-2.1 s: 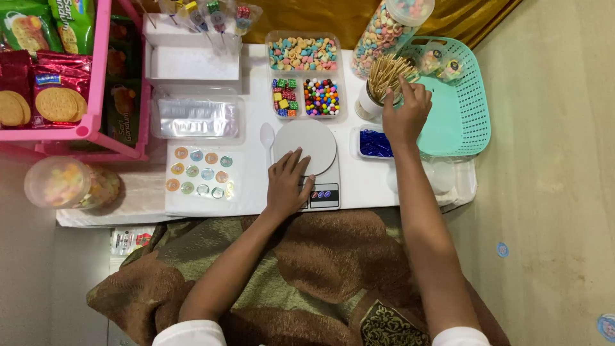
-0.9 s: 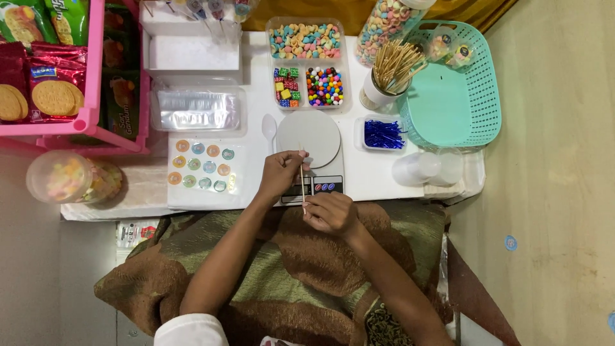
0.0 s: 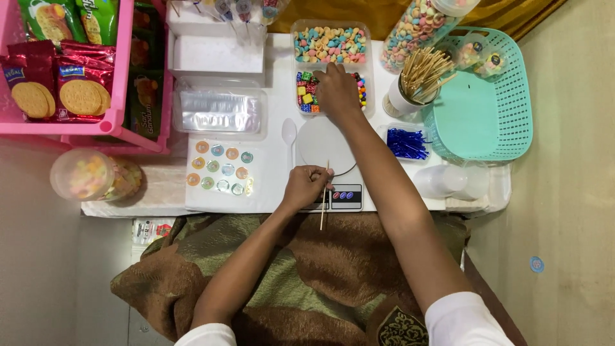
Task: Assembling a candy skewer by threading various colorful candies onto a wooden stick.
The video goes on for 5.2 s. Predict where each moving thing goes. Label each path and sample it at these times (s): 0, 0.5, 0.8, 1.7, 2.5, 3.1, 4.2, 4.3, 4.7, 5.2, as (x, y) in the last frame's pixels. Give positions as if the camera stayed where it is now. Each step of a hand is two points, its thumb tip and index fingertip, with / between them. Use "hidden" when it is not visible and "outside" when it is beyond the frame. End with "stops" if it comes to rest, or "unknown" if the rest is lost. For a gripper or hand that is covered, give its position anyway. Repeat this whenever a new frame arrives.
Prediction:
wooden skewer: (325, 195) (325, 195) (325, 195) (325, 195) (324, 193) (324, 192) (324, 186) (325, 187) (326, 183) (324, 176)
green dice candy: hidden hidden hidden hidden (315, 78) (329, 136) (324, 150) stops
right hand: (322, 86)/(317, 76) (322, 82)/(318, 79) (323, 84)/(320, 80) (320, 82)/(322, 82) (316, 83)/(320, 76) (331, 134)/(329, 130) (325, 149)/(324, 145) stops

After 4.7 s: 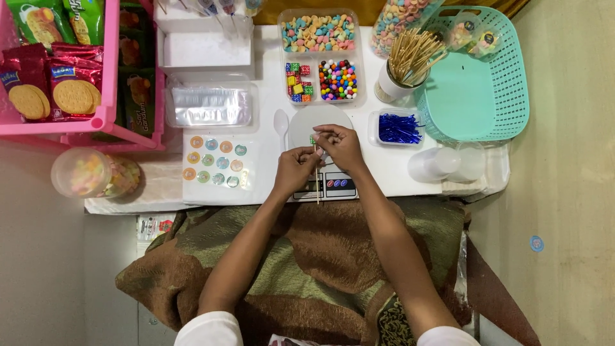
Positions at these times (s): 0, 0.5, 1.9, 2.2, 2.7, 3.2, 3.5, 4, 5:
wooden skewer: (317, 170) (316, 164) (316, 160) (315, 160) (315, 160) (315, 160) (314, 159) (309, 144) (315, 135)
green dice candy: (313, 139) (312, 139) (313, 143) (313, 143) (313, 141) (313, 142) (312, 141) (293, 134) (293, 133)
left hand: (320, 153)/(319, 153) (316, 153)/(319, 159) (317, 152)/(317, 154) (317, 152)/(317, 153) (316, 153)/(316, 154) (314, 147)/(315, 151) (313, 145)/(315, 150) (295, 135)/(295, 138) (292, 132)/(295, 138)
right hand: (314, 138)/(314, 130) (314, 138)/(314, 134) (314, 142)/(314, 139) (314, 141)/(315, 139) (315, 139)/(316, 137) (318, 139)/(317, 140) (318, 138)/(316, 136) (308, 153)/(313, 144) (335, 129)/(334, 126)

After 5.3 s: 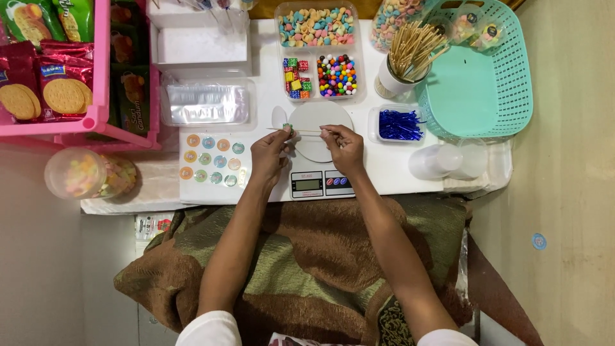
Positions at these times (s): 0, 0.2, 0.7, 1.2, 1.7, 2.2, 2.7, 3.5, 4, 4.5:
wooden skewer: (304, 132) (311, 132) (325, 139) stops
green dice candy: (287, 128) (290, 130) (313, 138) stops
left hand: (288, 128)/(290, 135) (294, 129)/(296, 136) (314, 144)/(305, 125) (319, 146)/(315, 136) (320, 146)/(318, 136) (320, 146)/(318, 131) stops
right hand: (322, 132)/(321, 130) (325, 130)/(323, 130) (343, 135)/(342, 138) (347, 139)/(346, 139) stops

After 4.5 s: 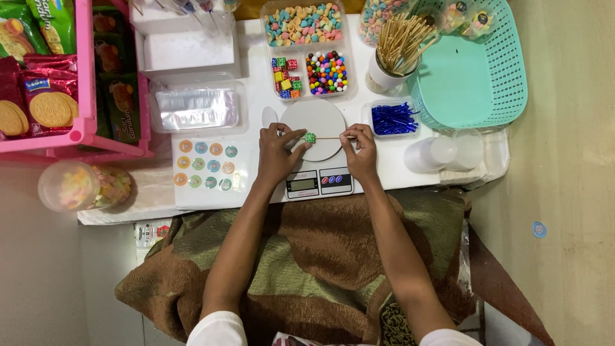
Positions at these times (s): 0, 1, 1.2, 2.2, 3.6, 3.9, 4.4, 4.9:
wooden skewer: (320, 138) (312, 142) (311, 147) (318, 162) (312, 165) stops
green dice candy: (309, 138) (298, 133) (297, 133) (309, 142) (311, 143) (309, 143) (308, 141) (306, 139)
yellow dice candy: (285, 85) (285, 85) (285, 85) (286, 85) (310, 117) (311, 119) (308, 124) (305, 128)
left hand: (310, 144)/(305, 132) (310, 135)/(309, 133) (304, 133)/(309, 137) (317, 145)/(317, 148) (316, 145)/(317, 156) (315, 145)/(316, 153) (313, 144)/(316, 152) (312, 140)/(314, 154)
right hand: (341, 136)/(341, 138) (328, 150)/(328, 150) (322, 158)/(323, 157) (283, 88)/(292, 87) (313, 115)/(315, 112) (312, 119)/(314, 115) (308, 125)/(309, 120) (307, 130)/(307, 121)

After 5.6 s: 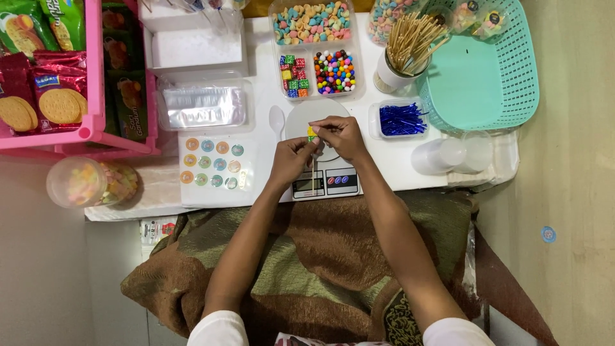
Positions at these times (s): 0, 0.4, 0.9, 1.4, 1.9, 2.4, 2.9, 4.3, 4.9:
green dice candy: (311, 139) (316, 143) (318, 148) stops
right hand: (315, 130)/(313, 125) (316, 127)/(312, 126) (318, 127)/(315, 127) (317, 124)/(314, 129) (318, 122)/(316, 127) (317, 122)/(314, 126) (315, 128)/(314, 129) (310, 85)/(308, 84) (312, 94)/(302, 88)

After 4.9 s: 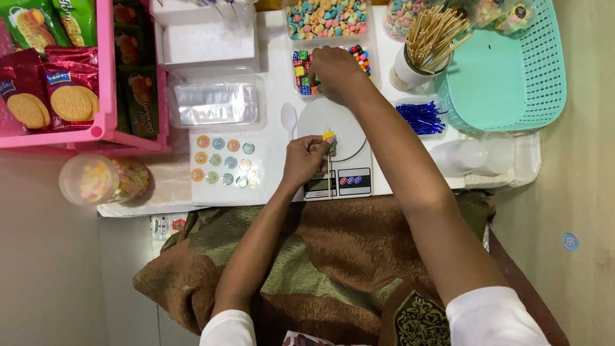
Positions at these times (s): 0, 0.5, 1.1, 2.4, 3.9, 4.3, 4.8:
wooden skewer: (330, 162) (329, 163) (329, 164) (331, 150) (347, 145) stops
green dice candy: (332, 149) (331, 149) (331, 149) (323, 138) (339, 145) stops
yellow dice candy: (329, 136) (329, 136) (328, 137) (314, 129) (328, 144) stops
orange dice candy: (314, 90) (315, 90) (322, 89) (329, 115) stops
left hand: (332, 141)/(331, 146) (331, 141)/(330, 146) (331, 141)/(331, 147) (316, 130)/(319, 132) (321, 149)/(323, 142) (321, 148)/(323, 143) (316, 145)/(316, 144)
right hand: (325, 90)/(314, 84) (318, 87)/(311, 81) (327, 88)/(321, 82) (337, 169)/(341, 158) (339, 150)/(339, 137) (339, 150)/(338, 137) (327, 150)/(328, 139)

